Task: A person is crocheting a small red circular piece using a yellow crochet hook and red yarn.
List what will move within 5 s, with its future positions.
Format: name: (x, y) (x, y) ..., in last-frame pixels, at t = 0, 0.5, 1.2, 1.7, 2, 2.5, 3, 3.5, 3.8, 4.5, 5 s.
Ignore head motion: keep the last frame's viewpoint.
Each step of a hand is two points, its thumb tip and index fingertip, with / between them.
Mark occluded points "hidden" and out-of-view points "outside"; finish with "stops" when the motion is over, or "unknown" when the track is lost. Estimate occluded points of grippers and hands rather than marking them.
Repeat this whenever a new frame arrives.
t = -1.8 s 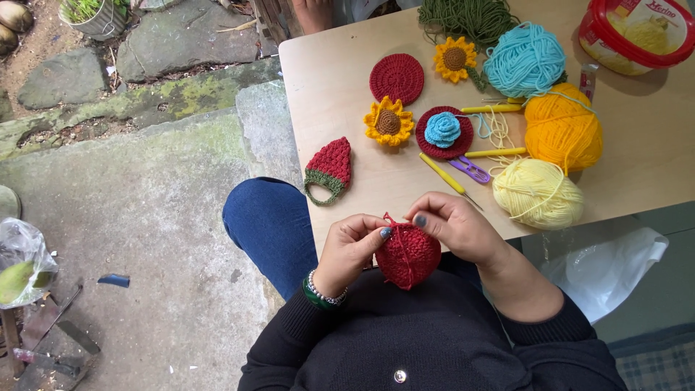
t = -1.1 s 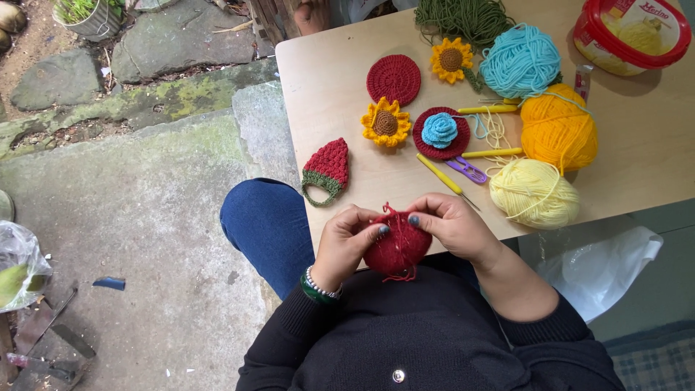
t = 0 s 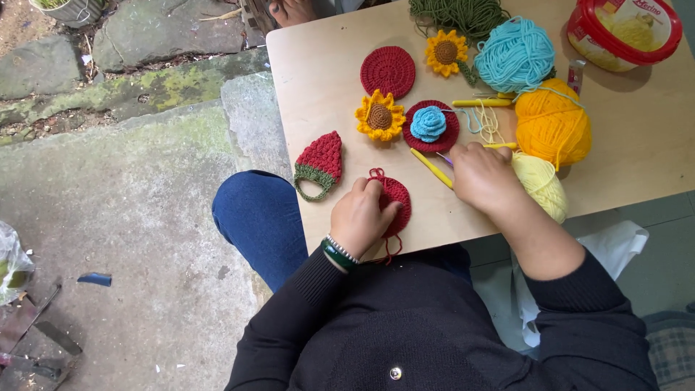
red crocheted circle with yarn tails: (384, 206) (383, 210) (380, 206) (380, 213) (382, 220) (379, 223) (375, 217) (378, 219) (375, 220) (381, 228) (382, 228)
purple thread snips: (445, 159) (433, 195) (400, 222) (400, 200) (400, 188) (393, 189) (384, 182) (391, 180) (436, 197) (417, 221) (396, 242)
left hand: (397, 205)/(378, 195) (367, 185)/(371, 179) (368, 212)/(370, 212) (366, 215)/(370, 213) (371, 227)/(375, 222) (366, 243)/(369, 237) (358, 275)/(361, 273) (352, 285)/(353, 277) (363, 241)/(352, 234) (355, 233)/(355, 227) (361, 227)/(364, 224)
right hand: (458, 171)/(460, 163) (439, 214)/(424, 203) (391, 206)/(388, 224) (386, 200)/(392, 226) (390, 212)/(397, 201) (385, 207)/(393, 190) (381, 197)/(388, 188) (382, 199)/(387, 178) (433, 167)/(421, 171) (413, 201)/(397, 212) (392, 224)/(382, 243)

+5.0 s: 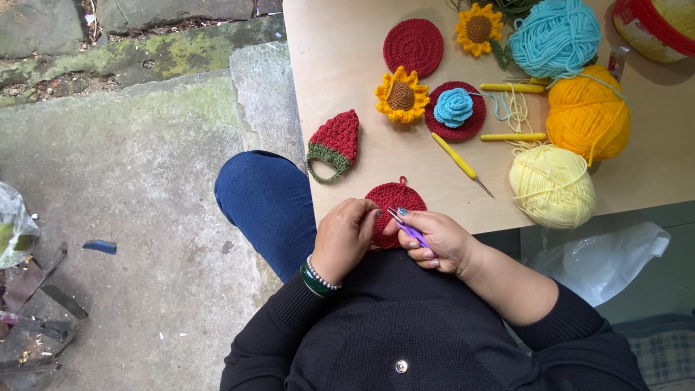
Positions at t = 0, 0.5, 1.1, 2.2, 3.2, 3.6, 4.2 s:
red crocheted circle with yarn tails: (395, 214) (395, 214) (395, 214) (414, 178) (381, 202) stops
purple thread snips: (409, 229) (403, 226) (405, 228) (507, 165) (457, 188) stops
left hand: (373, 211)/(376, 209) (375, 213)/(376, 211) (375, 214)/(376, 212) (399, 188)/(398, 175) (367, 172)/(361, 131) (374, 200)/(381, 193) (381, 204)/(381, 199)
right hand: (405, 210)/(393, 228) (398, 206)/(392, 223) (396, 210)/(395, 226) (445, 163)/(448, 148) (410, 212)/(406, 208) (411, 193)/(410, 190) (395, 224)/(398, 228)

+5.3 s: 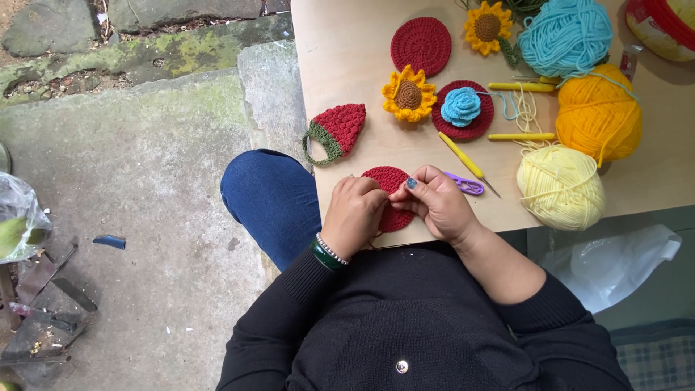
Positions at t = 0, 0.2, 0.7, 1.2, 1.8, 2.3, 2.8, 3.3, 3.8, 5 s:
red crocheted circle with yarn tails: (387, 199) (386, 198) (386, 197) (389, 194) (387, 191) (401, 169) (405, 177) (394, 178) (393, 180) (420, 195)
left hand: (385, 200)/(384, 198) (384, 196)/(384, 199) (379, 197)/(381, 199) (393, 198)/(387, 196) (355, 206)/(378, 183) (379, 159)/(390, 143) (367, 151)/(382, 164) (343, 185)/(341, 152) (388, 192)/(377, 153) (409, 201)/(397, 209)
right hand: (410, 180)/(410, 185) (408, 187)/(409, 193) (407, 195)/(408, 202) (409, 190)/(410, 195) (432, 165)/(441, 143) (408, 185)/(411, 162) (439, 151)/(422, 163) (471, 130)/(474, 112) (396, 224)/(397, 195) (424, 206)/(427, 204)

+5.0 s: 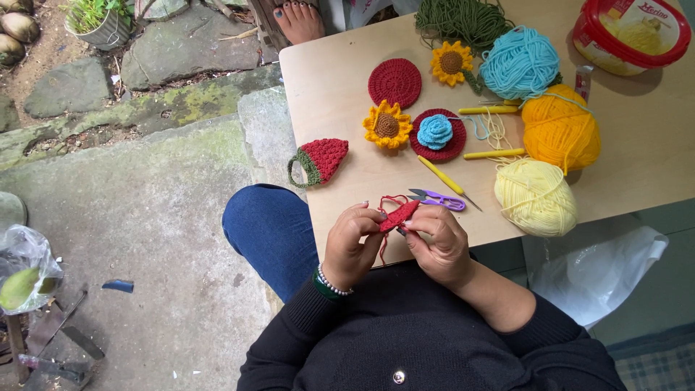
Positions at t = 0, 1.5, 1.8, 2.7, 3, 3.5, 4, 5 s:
red crocheted circle with yarn tails: (397, 216) (387, 217) (386, 221) (388, 216) (388, 217) (389, 222) (389, 241) (392, 259)
left hand: (389, 223)/(378, 230) (396, 237)/(385, 235) (392, 237)/(384, 236) (385, 233)/(380, 232) (386, 235)/(383, 234) (381, 232)/(374, 232) (385, 235)/(378, 229) (389, 237)/(388, 233)
right hand: (404, 227)/(406, 224) (399, 237)/(402, 238) (398, 245)/(400, 245) (393, 250)/(399, 234) (396, 238)/(399, 222) (391, 249)/(384, 244) (409, 234)/(411, 233) (398, 234)/(396, 225)

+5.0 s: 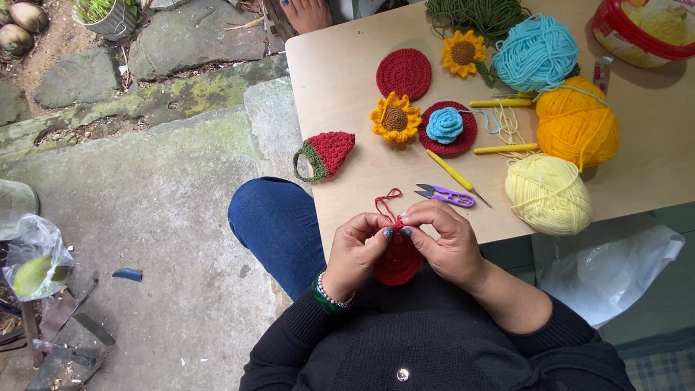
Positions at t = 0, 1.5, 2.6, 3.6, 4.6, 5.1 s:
red crocheted circle with yarn tails: (396, 254) (386, 222) (399, 226) (394, 223) (394, 245) (395, 236)
left hand: (394, 232)/(392, 228) (386, 228)/(389, 222) (389, 231)/(387, 222) (391, 238)/(388, 242) (397, 245)/(395, 239) (392, 241)/(389, 235)
right hand: (403, 229)/(401, 220) (406, 234)/(414, 215) (403, 228)/(407, 218) (404, 242)/(404, 236) (408, 233)/(403, 230) (435, 219)/(425, 210)

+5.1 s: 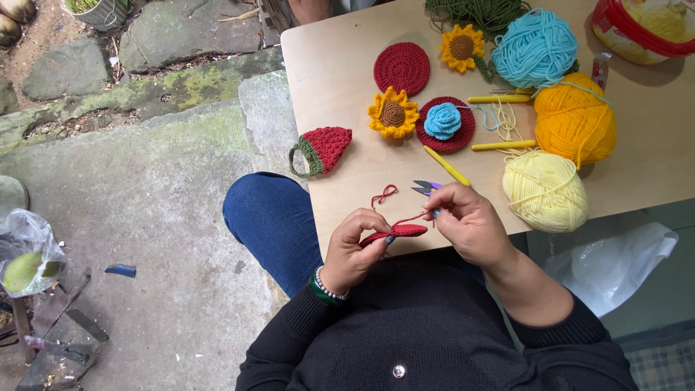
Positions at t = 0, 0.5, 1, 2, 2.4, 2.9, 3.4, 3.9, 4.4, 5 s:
red crocheted circle with yarn tails: (394, 232) (390, 229) (395, 240) (399, 216) (391, 222) (377, 205) (387, 229) (393, 228) (394, 213) (392, 235)
yellow crochet hook: (452, 171) (452, 171) (452, 171) (452, 171) (452, 171) (450, 170) (493, 161) (459, 251) (455, 278) (449, 271)
left hand: (392, 238)/(388, 232) (383, 232)/(373, 230) (382, 228)/(382, 218) (373, 223)/(373, 205) (374, 229)/(375, 208) (365, 214)/(360, 208) (371, 217)/(366, 209) (380, 226)/(371, 217) (383, 230)/(383, 236) (382, 231)/(370, 226)
right hand: (435, 216)/(425, 206) (451, 234)/(437, 232) (413, 230)/(414, 222) (395, 248)/(399, 251) (425, 226)/(422, 218) (467, 182)/(467, 172) (477, 178)/(473, 164) (427, 246)/(426, 234) (424, 267)/(420, 258) (423, 263)/(420, 248)

